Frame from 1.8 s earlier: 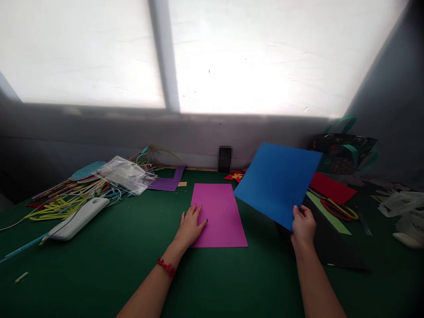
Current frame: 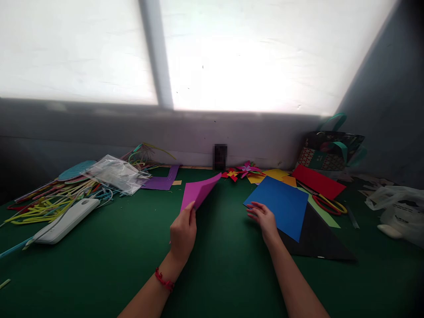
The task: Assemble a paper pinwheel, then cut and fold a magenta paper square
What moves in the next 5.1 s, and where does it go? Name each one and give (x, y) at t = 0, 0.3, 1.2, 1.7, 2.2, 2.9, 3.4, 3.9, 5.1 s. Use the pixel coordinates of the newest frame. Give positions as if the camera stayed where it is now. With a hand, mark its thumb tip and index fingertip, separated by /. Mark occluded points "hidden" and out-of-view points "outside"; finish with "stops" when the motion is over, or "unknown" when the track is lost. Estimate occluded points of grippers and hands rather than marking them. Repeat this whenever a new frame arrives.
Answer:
magenta paper sheet: (197, 192) (218, 185) (235, 194) (220, 202) (226, 197) (223, 200) (219, 201) (224, 210) (232, 211)
left hand: (194, 213)/(195, 202) (205, 228)/(211, 218) (217, 218)/(215, 221) (210, 212)/(207, 215) (218, 208)/(216, 206) (216, 210)/(217, 207) (212, 208)/(212, 205) (215, 211)/(216, 207) (221, 217)/(222, 211)
right hand: (253, 206)/(252, 203) (229, 219)/(222, 208) (232, 210)/(235, 196) (245, 203)/(231, 208) (229, 205)/(231, 196) (228, 210)/(229, 201) (220, 221)/(224, 203) (233, 208)/(235, 198) (242, 204)/(245, 197)

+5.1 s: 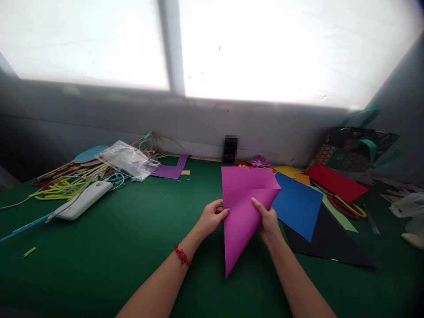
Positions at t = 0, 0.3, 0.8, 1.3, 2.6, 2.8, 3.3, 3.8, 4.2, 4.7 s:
magenta paper sheet: (244, 205) (244, 205) (244, 205) (244, 205) (244, 205) (244, 205) (244, 204) (243, 202) (237, 200) (235, 173)
left hand: (232, 209)/(233, 204) (232, 209)/(233, 203) (232, 209)/(233, 204) (232, 209)/(232, 204) (231, 209)/(232, 203) (231, 208)/(232, 203) (230, 208)/(231, 203) (229, 206)/(229, 201) (224, 201)/(224, 197) (220, 171)/(228, 170)
right hand: (255, 199)/(257, 191) (255, 199)/(257, 191) (255, 199)/(258, 191) (254, 199)/(258, 192) (265, 195)/(260, 189) (273, 194)/(265, 188) (271, 195)/(268, 188) (268, 195)/(264, 189) (263, 193)/(271, 184) (255, 167)/(249, 159)

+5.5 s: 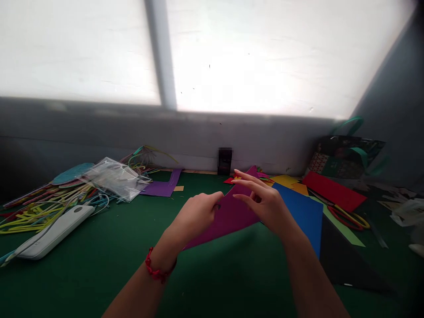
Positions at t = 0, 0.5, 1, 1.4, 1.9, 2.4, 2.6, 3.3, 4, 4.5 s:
magenta paper sheet: (229, 215) (235, 214) (236, 208) (238, 219) (244, 220) (241, 230) (240, 227) (255, 211) (252, 208) (252, 209)
left hand: (215, 204)/(218, 211) (219, 206)/(223, 213) (226, 197)/(230, 202) (225, 200)/(230, 205) (223, 201)/(228, 208) (224, 206)/(229, 214) (228, 206)/(232, 213) (224, 186)/(222, 181) (216, 181)/(219, 178) (211, 179)/(217, 176)
right hand: (241, 195)/(234, 183) (240, 196)/(245, 200) (247, 193)/(248, 193) (243, 196)/(240, 178) (255, 187)/(259, 168) (242, 201)/(238, 203) (243, 201)/(241, 207) (267, 187)/(266, 186) stops

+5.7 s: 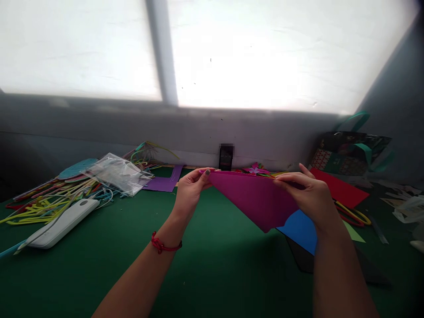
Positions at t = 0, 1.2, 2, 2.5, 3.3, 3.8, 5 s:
left hand: (210, 170)/(214, 169) (208, 168)/(214, 166) (205, 167)/(213, 165) (205, 167)/(214, 165) (198, 165)/(203, 169) (194, 166)/(197, 169) (213, 174)/(213, 168)

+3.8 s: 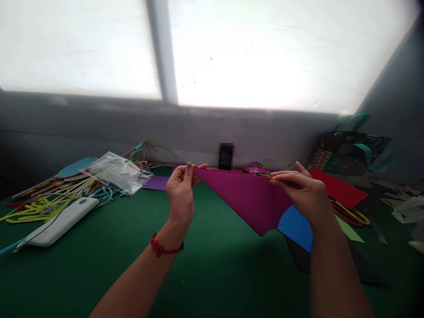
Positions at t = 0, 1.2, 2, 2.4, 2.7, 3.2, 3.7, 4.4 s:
magenta paper sheet: (250, 196) (250, 198) (258, 210) (259, 214) (259, 208) (255, 204) (256, 204) (258, 218)
left hand: (193, 165)/(196, 168) (212, 173)/(212, 167) (211, 173)/(210, 167) (210, 175)/(214, 173) (209, 173)/(214, 173) (208, 175)/(215, 171) (220, 182)/(220, 177) (216, 180)/(216, 178)

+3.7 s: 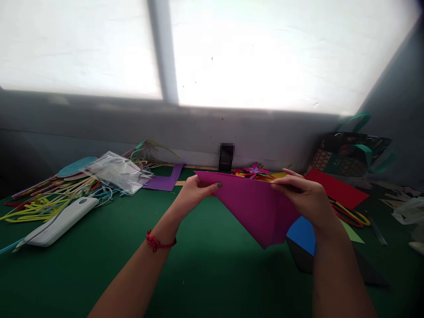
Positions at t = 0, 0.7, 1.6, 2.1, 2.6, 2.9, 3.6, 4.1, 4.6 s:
magenta paper sheet: (257, 205) (259, 219) (261, 219) (262, 218) (263, 215) (263, 217) (261, 209) (261, 208) (263, 206)
left hand: (220, 182)/(221, 178) (217, 181)/(217, 179) (210, 177)/(218, 184) (200, 172)/(212, 176) (219, 191)/(224, 193) (218, 186)/(221, 186) (231, 194)/(238, 197) (242, 206)/(250, 207) (251, 217)/(259, 217)
right hand: (275, 186)/(274, 184) (271, 187)/(269, 185) (272, 189)/(269, 188) (273, 190)/(271, 189) (275, 190)/(273, 187) (275, 188)/(272, 186) (277, 184)/(275, 180) (281, 180)/(278, 179) (285, 178)/(282, 176)

